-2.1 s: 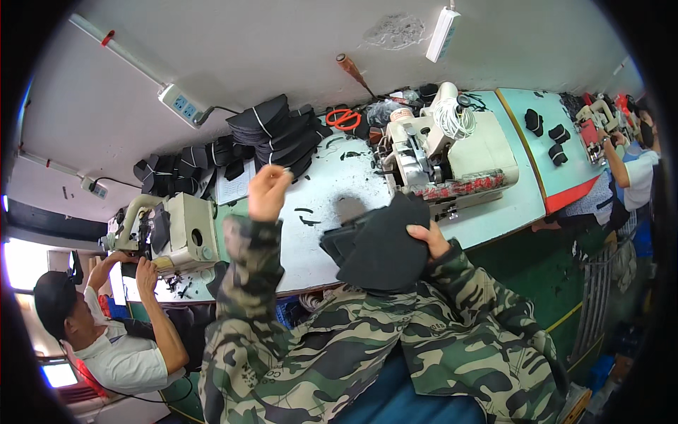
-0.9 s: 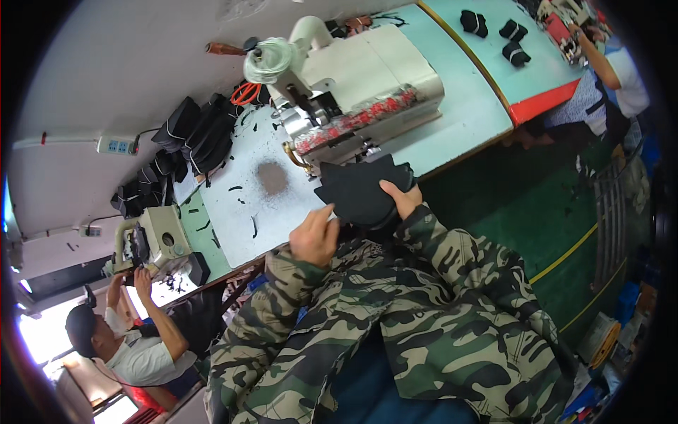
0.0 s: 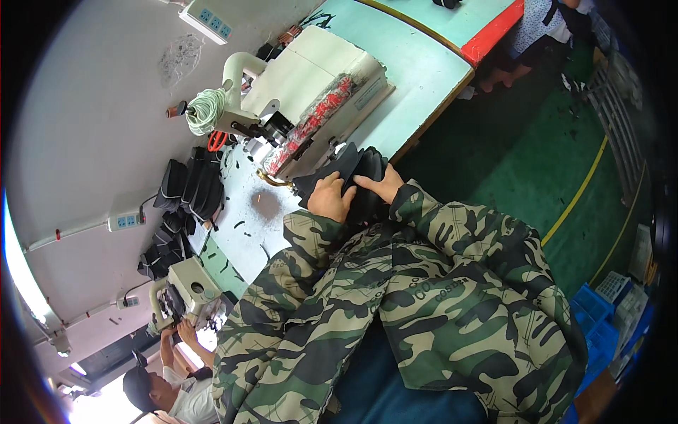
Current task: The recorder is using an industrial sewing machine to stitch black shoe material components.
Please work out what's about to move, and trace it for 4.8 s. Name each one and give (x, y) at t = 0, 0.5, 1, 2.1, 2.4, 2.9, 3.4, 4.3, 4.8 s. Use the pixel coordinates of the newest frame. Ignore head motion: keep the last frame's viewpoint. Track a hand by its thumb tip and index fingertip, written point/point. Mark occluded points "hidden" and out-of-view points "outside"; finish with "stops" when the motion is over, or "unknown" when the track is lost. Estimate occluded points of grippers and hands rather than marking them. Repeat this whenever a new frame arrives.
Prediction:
thick stack of black shoe pieces: (345, 178) (346, 179) (346, 180) (356, 182) (358, 181) (354, 184) (363, 184) (358, 177) (361, 172)
fanned pile of black shoe pieces: hidden hidden hidden hidden hidden (329, 178) (262, 202) (268, 205) (268, 205)
left hand: (354, 192)/(339, 179) (349, 195)/(339, 179) (350, 194)/(341, 180) (355, 210)/(337, 189) (374, 206)/(356, 174) (337, 195)/(334, 177) (289, 205)/(277, 191) (359, 182)/(350, 171) (360, 181)/(355, 166)
right hand: (360, 180)/(373, 164) (364, 186)/(375, 169) (360, 193)/(372, 165) (371, 178)/(383, 162) (388, 179)/(392, 170) (377, 185)/(387, 171) (388, 177)/(403, 158) (366, 175)/(367, 181) (367, 175)/(377, 177)

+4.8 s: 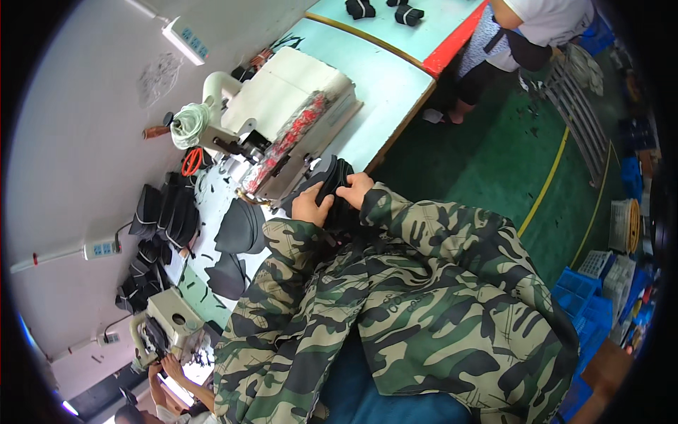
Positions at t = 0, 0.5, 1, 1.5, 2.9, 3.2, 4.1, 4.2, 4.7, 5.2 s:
thick stack of black shoe pieces: (331, 189) (339, 192) (332, 187) (318, 205) (328, 189) (329, 185) (335, 195) (333, 197) (325, 194) (328, 190)
left hand: (331, 197)/(324, 183) (199, 263)/(196, 253) (233, 290)/(225, 292) (245, 235)/(239, 224) (328, 196)/(327, 194) (339, 193)/(331, 195) (209, 272)/(211, 266) (220, 290)/(219, 288) (348, 204)/(327, 187) (338, 201)/(323, 186)
right hand: (336, 191)/(347, 193) (353, 180)/(352, 170) (347, 177)/(342, 167) (317, 198)/(312, 187) (338, 196)/(348, 180) (344, 199)/(351, 179) (359, 183)/(360, 172) (356, 183)/(356, 176) (351, 176)/(349, 183) (343, 189)/(338, 187)

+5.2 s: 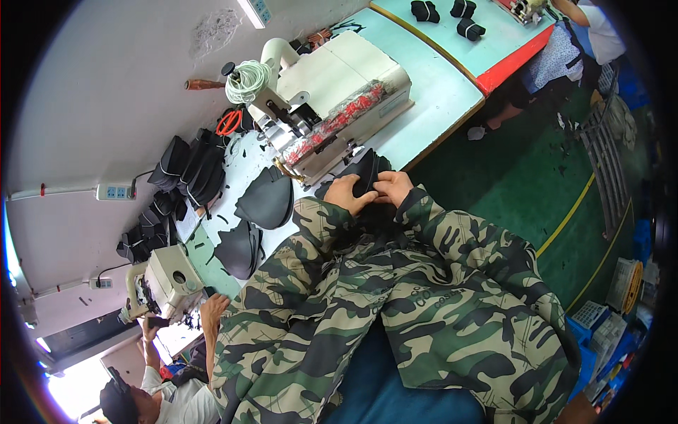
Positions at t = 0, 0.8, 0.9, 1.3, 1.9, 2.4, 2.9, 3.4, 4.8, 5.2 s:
thick stack of black shoe pieces: (361, 180) (361, 190) (361, 190) (364, 180) (366, 179) (364, 179) (356, 193) (360, 191) (361, 183) (360, 190)
left hand: (369, 194)/(356, 176) (281, 205)/(275, 191) (315, 203)/(309, 192) (373, 188)/(362, 181) (361, 184)/(359, 183) (359, 185)/(352, 182) (233, 268)/(235, 271) (260, 257)/(249, 253) (377, 199)/(363, 190) (347, 198)/(343, 193)
right hand: (375, 183)/(371, 181) (387, 187)/(396, 185) (388, 187)/(397, 184) (378, 189)/(380, 178) (370, 181)/(375, 184) (374, 181)/(376, 183) (368, 183)/(363, 175) (344, 193)/(345, 191) (381, 189)/(380, 191) (380, 192)/(380, 191)

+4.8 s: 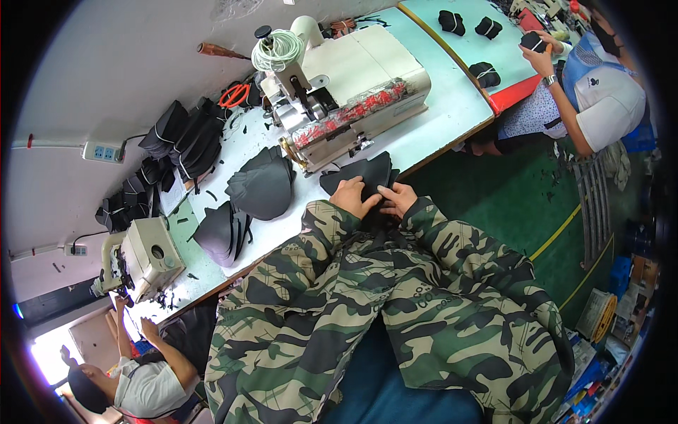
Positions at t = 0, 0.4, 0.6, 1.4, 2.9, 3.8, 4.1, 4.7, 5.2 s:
thick stack of black shoe pieces: (363, 178) (361, 184) (359, 187) (350, 179) (267, 190) (278, 220) (282, 225) (262, 221) (265, 226)
small pile of black shoe pieces: (222, 233) (222, 233) (222, 233) (222, 233) (233, 236) (240, 239) (240, 237) hidden hidden
left hand: (376, 196)/(363, 185) (347, 191)/(344, 185) (260, 193)/(256, 182) (363, 193)/(353, 186) (221, 256)/(226, 258) (233, 244)/(212, 243) (234, 243)/(213, 242) (234, 225)/(242, 226) (257, 239)/(222, 220)
right hand: (381, 186)/(378, 189) (379, 189)/(378, 188) (382, 189)/(383, 187) (364, 185)/(366, 184) (297, 182)/(299, 182) (290, 221)/(298, 205) (297, 227)/(303, 209) (269, 210)/(284, 186) (285, 201)/(295, 176)

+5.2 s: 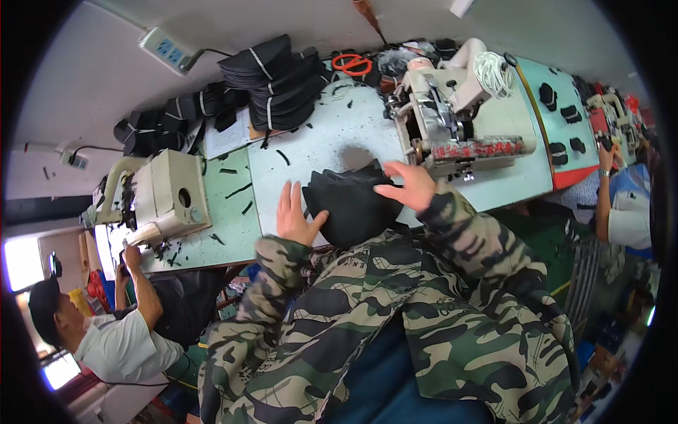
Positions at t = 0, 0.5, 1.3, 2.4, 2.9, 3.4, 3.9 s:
thick stack of black shoe pieces: (352, 206) (368, 202) (374, 209) (377, 209) (374, 209) (395, 192) (407, 191)
left hand: (325, 213)/(295, 183) (366, 205)/(352, 187) (355, 196)/(336, 177) (358, 205)/(347, 180) (303, 211)/(291, 203) (352, 190)/(319, 164) (392, 193)/(378, 164)
right hand: (378, 189)/(387, 168) (369, 210)/(380, 199) (384, 179)/(386, 194) (383, 183)/(382, 190) (372, 213)/(376, 218) (393, 189)/(396, 196) (387, 203)/(403, 192)

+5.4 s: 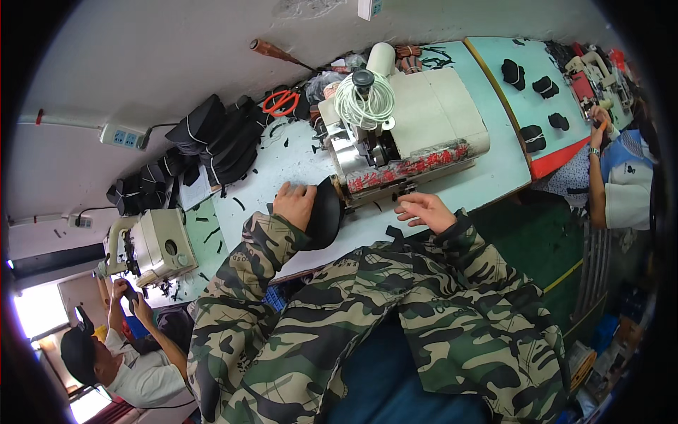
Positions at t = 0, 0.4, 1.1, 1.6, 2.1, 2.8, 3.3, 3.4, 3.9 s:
thick stack of black shoe pieces: (318, 215) (339, 225) stops
single black shoe piece: hidden (352, 206) (383, 185) (380, 194) (402, 152) (446, 118) stops
single black shoe piece: hidden hidden hidden hidden hidden (343, 219) (367, 192) (390, 182) (367, 201)
left hand: (310, 201)/(308, 192) (340, 185)/(339, 183) (361, 161)/(355, 156) (351, 171)/(354, 183) (358, 159)/(355, 168) (336, 206)/(336, 205) (361, 158)/(355, 155) (365, 166)/(360, 163) (347, 166)/(348, 177)
right hand: (406, 204)/(399, 202) (376, 213)/(364, 202) (396, 181)/(387, 168) (397, 210)/(385, 197) (431, 165)/(430, 123) (380, 219)/(369, 205) (388, 190)/(379, 177) (399, 173)/(391, 158) (383, 216)/(372, 202)

